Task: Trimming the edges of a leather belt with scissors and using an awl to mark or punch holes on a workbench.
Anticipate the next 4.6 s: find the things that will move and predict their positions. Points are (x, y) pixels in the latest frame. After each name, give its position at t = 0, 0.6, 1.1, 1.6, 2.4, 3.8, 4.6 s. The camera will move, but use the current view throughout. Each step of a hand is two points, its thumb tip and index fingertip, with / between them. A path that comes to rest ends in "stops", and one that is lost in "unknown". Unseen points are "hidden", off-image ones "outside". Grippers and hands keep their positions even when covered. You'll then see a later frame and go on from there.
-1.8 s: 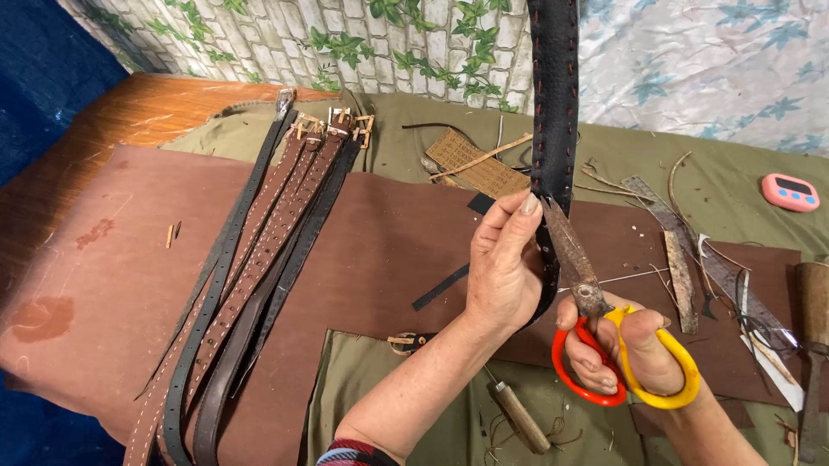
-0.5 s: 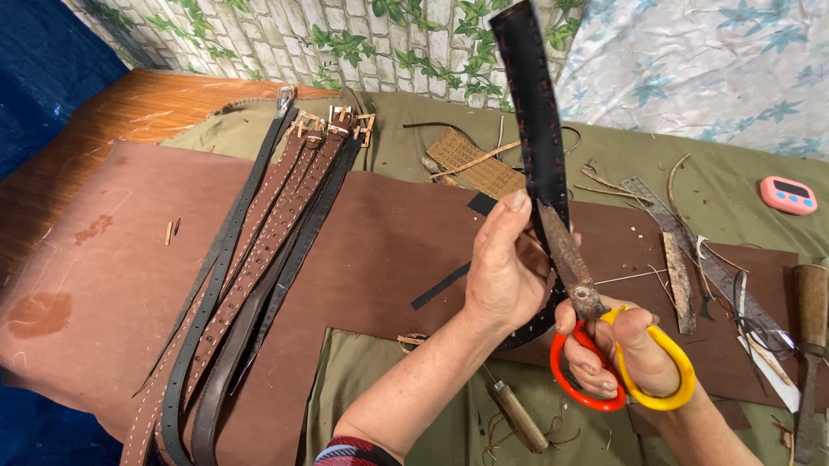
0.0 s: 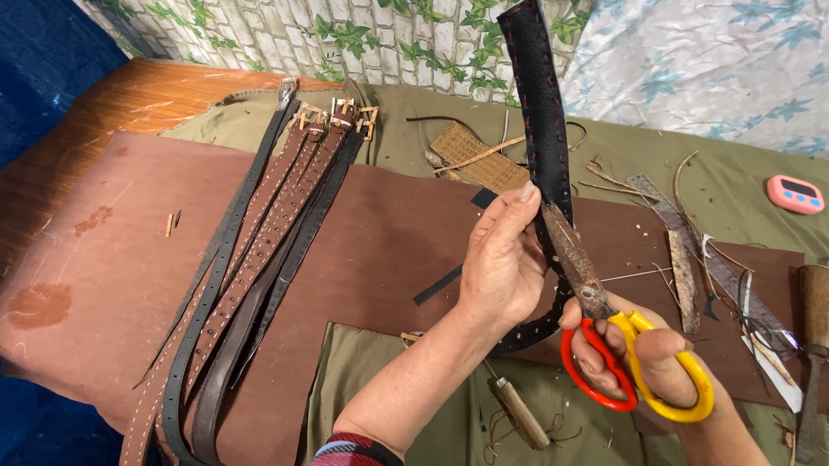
black stitched leather belt with buckle: (557, 265) (550, 260) (557, 262) (559, 262) (554, 264) (555, 262) (631, 298)
scissors with red and yellow handles: (596, 303) (608, 314) (619, 310) (614, 305) (602, 300) (600, 299) (797, 247)
left hand: (534, 195)/(533, 199) (519, 190)/(526, 199) (531, 192)/(537, 195) (533, 194)/(542, 200) (530, 196)/(534, 187) (526, 196)/(536, 192) (629, 266)/(630, 276)
right hand: (677, 339)/(564, 324) (715, 352)/(574, 339) (730, 334)/(584, 340) (705, 321)/(578, 332) (652, 318)/(570, 323) (631, 312)/(570, 326) (750, 273)/(740, 245)

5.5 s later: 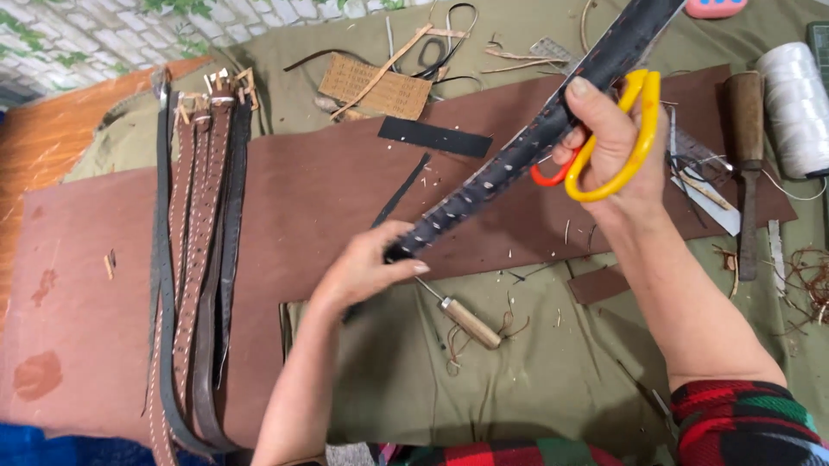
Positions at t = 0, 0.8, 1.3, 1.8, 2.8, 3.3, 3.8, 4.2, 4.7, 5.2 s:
black stitched leather belt with buckle: (499, 172) (413, 208) (381, 199) (384, 199) (384, 198) (390, 196) (387, 192) (391, 190) (391, 188) (395, 182)
scissors with red and yellow handles: (624, 110) (537, 163) (556, 154) (507, 235) (509, 229) (517, 230) (524, 233) (528, 235) (533, 234) (515, 223)
left hand: (422, 268)/(418, 234) (454, 212)/(459, 202) (440, 162)/(447, 152) (444, 167)/(454, 163) (450, 165)/(457, 168) (454, 170)/(465, 179) (452, 167)/(461, 179) (456, 170)/(467, 179) (458, 170)/(469, 180) (461, 178)/(470, 188)
right hand: (573, 81)/(582, 93) (503, 168)/(506, 166) (548, 153)/(532, 160) (543, 227)/(491, 254) (546, 215)/(493, 248) (546, 217)/(507, 249) (544, 225)/(516, 252) (551, 226)/(520, 256) (554, 229)/(526, 258) (518, 210)/(538, 261)

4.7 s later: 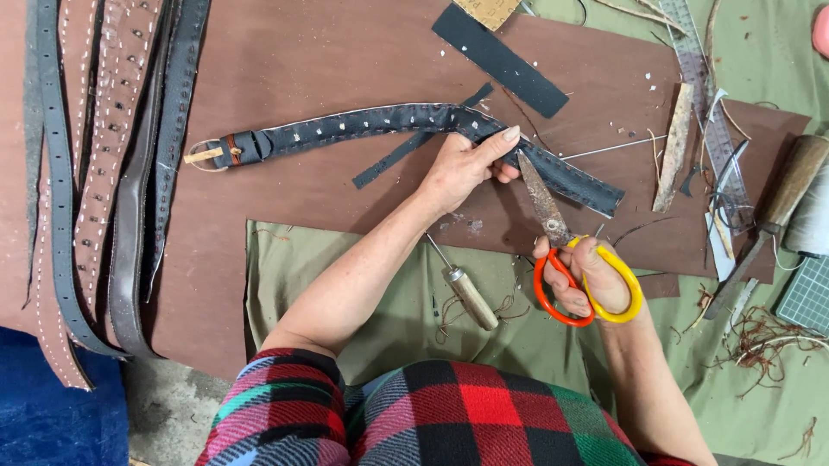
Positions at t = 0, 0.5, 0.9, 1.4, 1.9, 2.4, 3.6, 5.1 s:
black stitched leather belt with buckle: (421, 118) (431, 115) (421, 112) (422, 110) (421, 110) (418, 107) (430, 97) (429, 95)
scissors with red and yellow handles: (560, 233) (575, 241) (568, 241) (566, 240) (559, 234) (555, 236) stops
right hand: (587, 240)/(540, 252) (595, 237)/(578, 285) (589, 242)/(556, 264) (587, 245)/(548, 254) (603, 239)/(536, 252) (589, 244)/(537, 254) (585, 244)/(535, 249) (599, 258)/(525, 252)

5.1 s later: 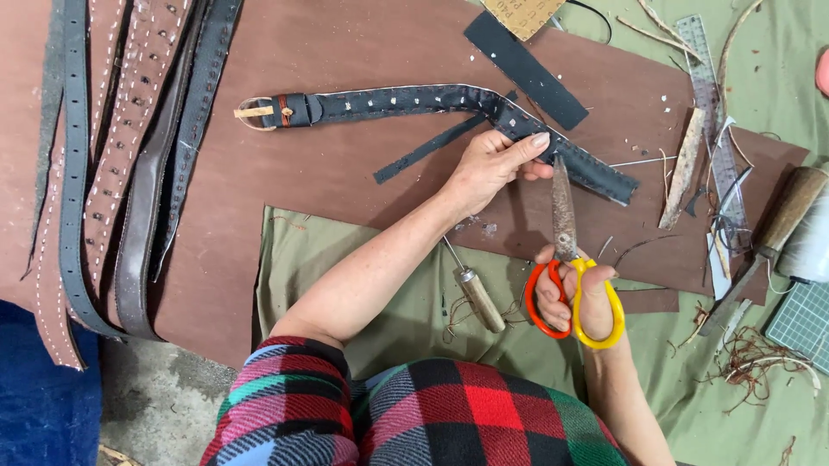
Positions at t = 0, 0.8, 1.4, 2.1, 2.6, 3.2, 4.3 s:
scissors with red and yellow handles: (566, 246) (565, 238) (549, 233) (543, 225) (546, 222) (568, 235) (572, 242)
left hand: (549, 137)/(549, 151) (546, 136)/(548, 143) (539, 135)/(537, 145) (528, 136)/(535, 138) (527, 135)/(534, 138) (532, 137)/(537, 148) (537, 137)/(539, 151)
right hand: (614, 268)/(537, 258) (542, 255)/(553, 241) (515, 252)/(554, 231) (506, 247)/(554, 218) (521, 239)/(552, 220) (622, 254)/(539, 247) (621, 262)/(547, 259)

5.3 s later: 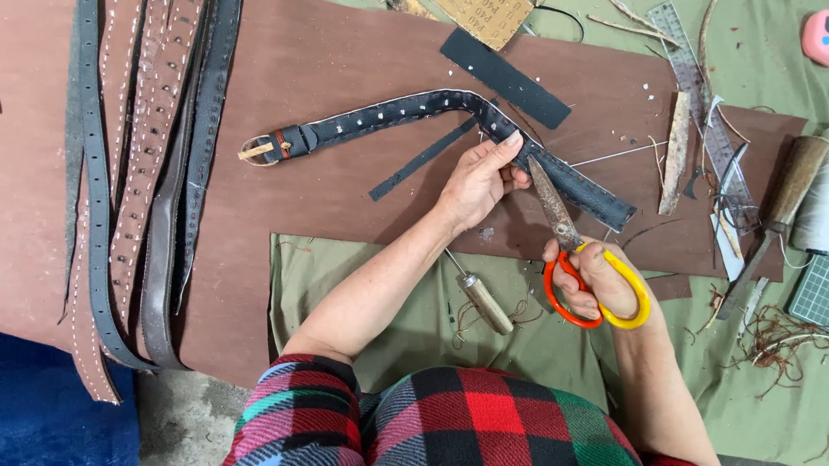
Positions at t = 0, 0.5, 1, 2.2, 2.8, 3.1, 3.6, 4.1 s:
right hand: (593, 239)/(547, 255) (597, 246)/(552, 262) (621, 245)/(541, 254) (587, 238)/(536, 247) (633, 255)/(547, 259) (622, 250)/(547, 257) (605, 240)/(547, 253) (599, 240)/(545, 254)

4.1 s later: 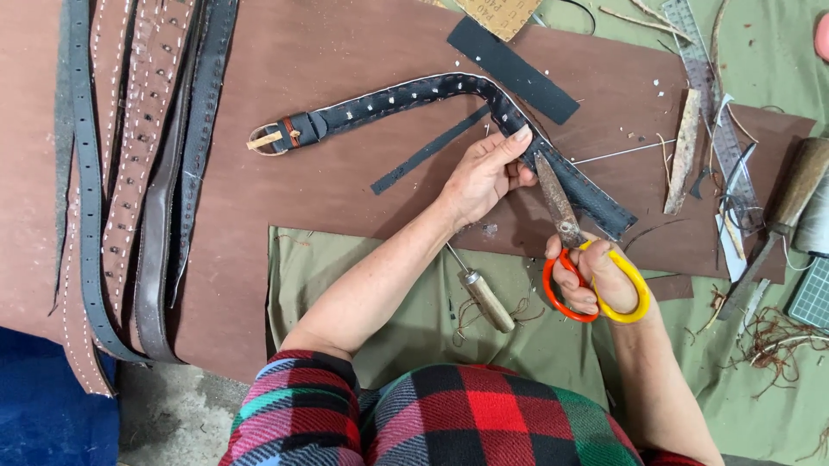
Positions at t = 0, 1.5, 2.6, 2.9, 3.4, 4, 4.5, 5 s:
right hand: (604, 240)/(548, 252) (618, 235)/(547, 253) (609, 232)/(545, 245) (629, 251)/(553, 256) (622, 242)/(552, 250) (605, 238)/(554, 248) stops

